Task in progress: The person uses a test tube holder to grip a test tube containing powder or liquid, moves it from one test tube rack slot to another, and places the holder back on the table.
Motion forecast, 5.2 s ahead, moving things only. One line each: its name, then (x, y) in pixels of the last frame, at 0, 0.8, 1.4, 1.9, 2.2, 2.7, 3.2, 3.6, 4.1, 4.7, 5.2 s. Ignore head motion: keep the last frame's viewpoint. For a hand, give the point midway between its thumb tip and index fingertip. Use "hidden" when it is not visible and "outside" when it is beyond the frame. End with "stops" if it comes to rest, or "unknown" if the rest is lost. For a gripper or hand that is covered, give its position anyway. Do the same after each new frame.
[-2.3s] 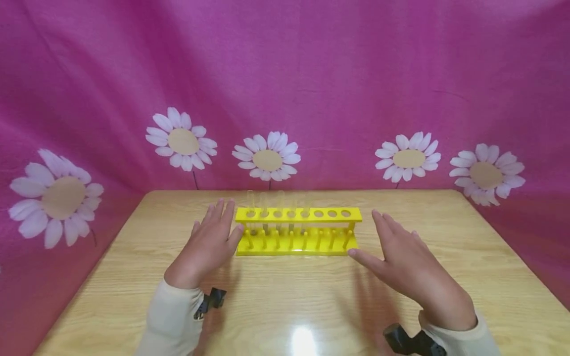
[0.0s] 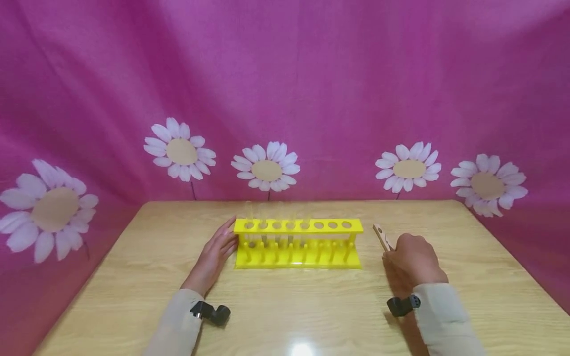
wooden test tube holder: (387, 244) (386, 242) (385, 243) (386, 244) (387, 242) (380, 220) (375, 207) (358, 208) (352, 203) (338, 208) (332, 209)
right hand: (391, 257) (393, 256) (395, 254) (394, 258) (393, 254) (385, 227) (380, 216) (364, 214) (359, 215) (349, 219) (344, 221)

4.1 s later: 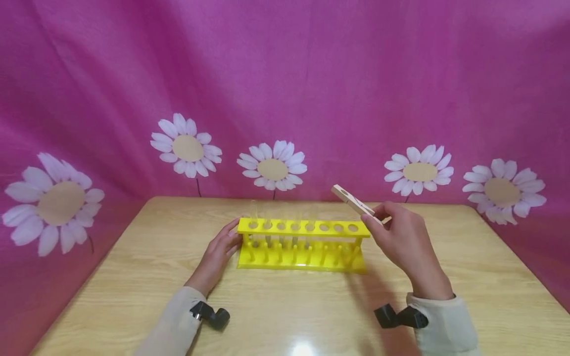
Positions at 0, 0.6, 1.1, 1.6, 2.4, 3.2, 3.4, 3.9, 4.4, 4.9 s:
wooden test tube holder: (360, 207) (346, 211) (340, 212) (334, 216) (334, 215) (332, 218) stops
right hand: (367, 218) (356, 222) (351, 224) (345, 229) stops

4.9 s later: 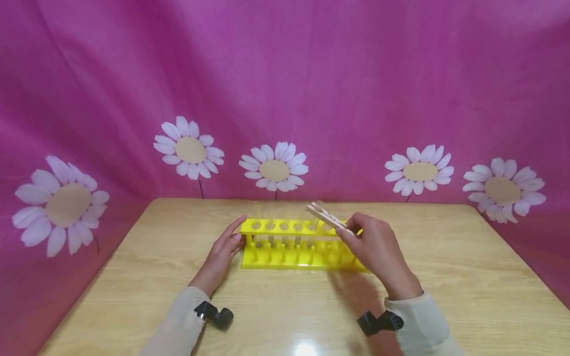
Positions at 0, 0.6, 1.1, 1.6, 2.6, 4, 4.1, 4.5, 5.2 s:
wooden test tube holder: (332, 221) (336, 213) (338, 211) (342, 206) (348, 203) (357, 202) (356, 203) (352, 209) (348, 214)
clear glass test tube: (313, 224) (316, 216) (318, 214) (322, 207) (325, 202) (337, 204) (336, 205) (333, 211) (330, 217)
right hand: (343, 229) (345, 225) (346, 222) (351, 218) (355, 216) (366, 214) (365, 216) (360, 220) (358, 225)

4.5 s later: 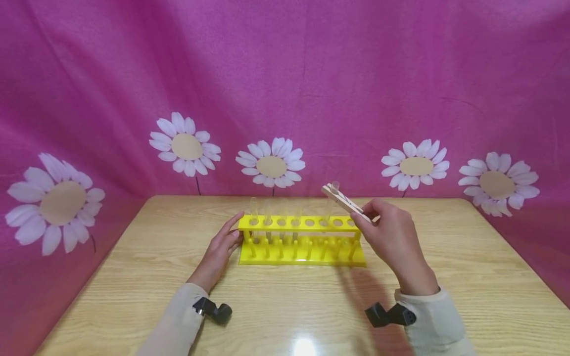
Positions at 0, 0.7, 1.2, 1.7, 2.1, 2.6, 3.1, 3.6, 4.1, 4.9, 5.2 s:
wooden test tube holder: (348, 205) (345, 209) (344, 211) (343, 214) (343, 216) (343, 216) (343, 217) (341, 216) (341, 216) (342, 210) (341, 208)
clear glass test tube: (330, 207) (327, 212) (326, 215) (325, 218) stops
right hand: (357, 215) (355, 220) (354, 221) (352, 224) (353, 224) (353, 225) (352, 226) (351, 226) (350, 226) (352, 220) (351, 219)

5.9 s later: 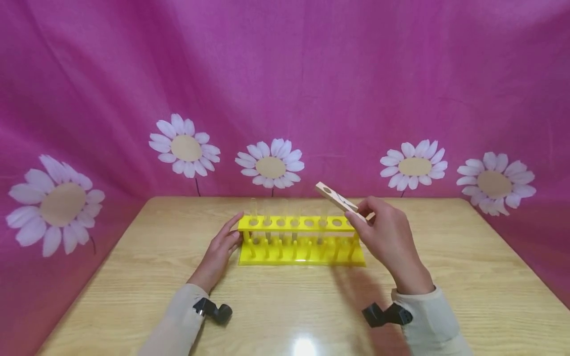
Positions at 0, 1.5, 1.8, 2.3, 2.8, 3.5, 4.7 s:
wooden test tube holder: (343, 203) (375, 203) (379, 207) (381, 220) (383, 231) (384, 248) (389, 253)
right hand: (352, 215) (381, 208) (383, 215) (381, 231) (386, 241) (392, 256) (396, 264)

